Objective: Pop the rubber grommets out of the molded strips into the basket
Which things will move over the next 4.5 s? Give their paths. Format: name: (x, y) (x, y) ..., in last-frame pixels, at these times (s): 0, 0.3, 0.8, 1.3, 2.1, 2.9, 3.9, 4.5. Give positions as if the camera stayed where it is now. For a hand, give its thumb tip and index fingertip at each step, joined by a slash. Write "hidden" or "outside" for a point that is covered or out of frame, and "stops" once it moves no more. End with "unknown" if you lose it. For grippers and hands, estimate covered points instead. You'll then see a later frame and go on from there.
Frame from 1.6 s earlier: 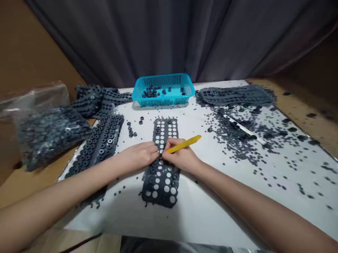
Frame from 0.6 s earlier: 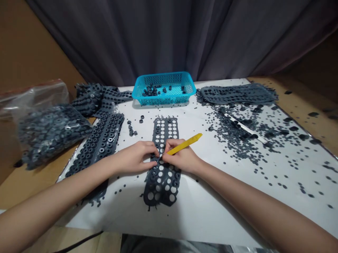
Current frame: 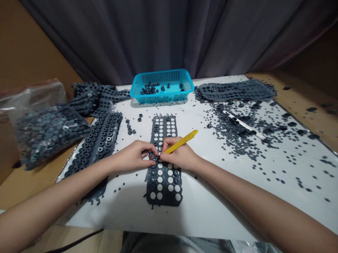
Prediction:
yellow craft knife: (180, 143) (180, 142) (180, 142) (179, 142) (177, 148) (176, 146) (182, 245) (204, 183)
handful of black grommets: hidden hidden hidden hidden hidden (128, 164) (134, 156) (153, 85)
left hand: (153, 162)/(157, 158) (154, 162)/(158, 157) (155, 161)/(157, 157) (150, 154)/(151, 157) (152, 154)/(151, 157) (138, 161)/(139, 162) (135, 146)/(138, 152) (156, 92)/(155, 85)
right hand: (162, 156)/(167, 154) (162, 156)/(167, 154) (162, 156)/(167, 154) (163, 156)/(167, 155) (161, 162)/(165, 160) (162, 162)/(167, 160) (161, 205)/(168, 221) (170, 172)/(166, 167)

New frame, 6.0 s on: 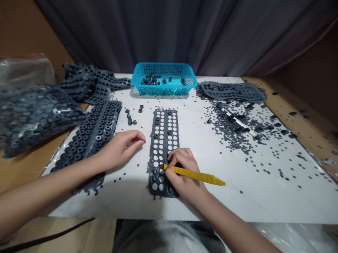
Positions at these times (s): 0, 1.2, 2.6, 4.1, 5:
yellow craft knife: (193, 175) (192, 179) (191, 185) (236, 108) (181, 75)
mostly emptied rubber strip: (164, 150) (165, 147) (170, 124) stops
left hand: (144, 145)/(145, 148) (153, 169)/(153, 175) unknown
right hand: (171, 167)/(174, 171) (170, 173)/(172, 177) (169, 180)/(172, 183) (192, 87)/(210, 85) (172, 70)/(181, 66)

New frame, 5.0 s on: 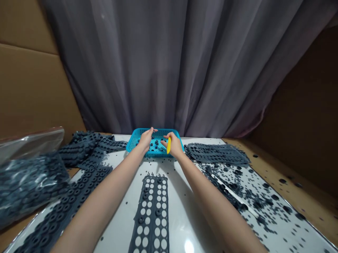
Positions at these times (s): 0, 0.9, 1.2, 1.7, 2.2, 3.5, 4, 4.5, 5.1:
yellow craft knife: (169, 145) (193, 159) (192, 158) (209, 156) (221, 153) (244, 171) (239, 153) (236, 166) (253, 181)
mostly emptied rubber strip: (153, 216) (153, 216) (153, 216) (153, 216) (152, 243) (218, 150) (216, 144) (213, 151) (219, 155)
left hand: (155, 126)/(157, 131) (165, 130)/(175, 140) (165, 132)/(174, 141) (184, 152)/(188, 161) (161, 189)/(163, 182) (195, 153)/(198, 154) (198, 139)/(196, 139) (197, 163)/(192, 157) (140, 198)/(139, 188)
right hand: (162, 140)/(168, 138) (166, 142)/(184, 140) (166, 139)/(184, 139) (187, 152)/(194, 147) (209, 160)/(217, 155) (238, 159)/(241, 158) (237, 149)/(236, 148) (233, 161)/(234, 159) (235, 166)/(241, 168)

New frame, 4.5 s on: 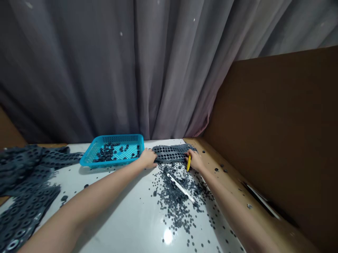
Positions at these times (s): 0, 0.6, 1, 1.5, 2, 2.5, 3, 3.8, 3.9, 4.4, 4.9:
yellow craft knife: (189, 162) (192, 175) (106, 228) outside outside (123, 246) outside outside outside outside outside
grommet-filled rubber strip: (25, 214) (25, 214) outside outside outside (90, 180) (104, 245) (100, 250) outside (100, 251) outside
left hand: (157, 165)/(155, 159) (90, 213)/(91, 203) outside outside outside/(82, 238) (74, 201)/(92, 181) outside outside outside outside outside
right hand: (187, 158)/(188, 156) (182, 165)/(186, 165) (90, 217)/(103, 210) outside/(51, 239) outside/(98, 235) (93, 218)/(116, 216) outside outside outside outside outside

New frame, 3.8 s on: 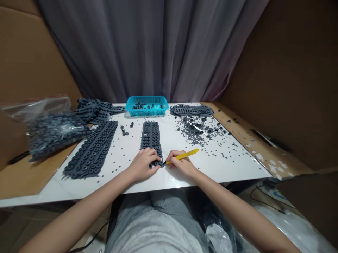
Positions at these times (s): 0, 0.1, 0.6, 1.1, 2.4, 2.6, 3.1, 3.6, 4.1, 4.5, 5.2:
yellow craft knife: (182, 156) (182, 157) (182, 157) (182, 158) (181, 154) (180, 154) (181, 148) (179, 147) (181, 145) (177, 144) (180, 140)
left hand: (159, 165)/(161, 161) (160, 165)/(162, 161) (161, 163)/(159, 164) (159, 150)/(159, 153) (159, 156)/(159, 160) (159, 153)/(160, 156) (157, 145)/(160, 146) (159, 153)/(159, 154) (154, 138)/(155, 139) (159, 150)/(160, 149) (157, 138)/(158, 138)
right hand: (171, 160)/(168, 163) (171, 160)/(169, 164) (170, 160)/(170, 166) (170, 160)/(170, 165) (170, 156)/(168, 158) (170, 156)/(167, 159) (168, 149)/(167, 150) (167, 150)/(167, 152) (168, 146)/(167, 148) (166, 146)/(165, 148) (167, 141)/(166, 143)

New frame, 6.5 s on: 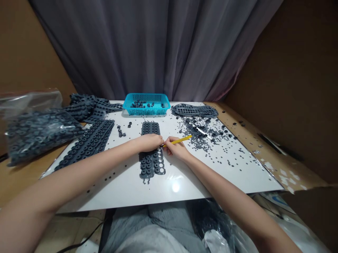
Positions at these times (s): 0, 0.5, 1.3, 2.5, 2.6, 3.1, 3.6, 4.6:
yellow craft knife: (177, 141) (179, 138) (178, 134) (176, 131) (176, 132) (179, 130) (179, 132) (176, 126)
left hand: (159, 146)/(160, 148) (156, 137)/(159, 137) (156, 133)/(159, 134) (158, 135)/(159, 139) (158, 134)/(159, 137) (158, 123)/(158, 125) (160, 121)/(161, 127) (155, 120)/(155, 118)
right hand: (166, 144)/(167, 146) (167, 140)/(166, 141) (166, 137)/(165, 138) (165, 135)/(165, 137) (164, 135)/(165, 137) (166, 129)/(166, 131) (162, 124)/(172, 123) (168, 128)/(163, 130)

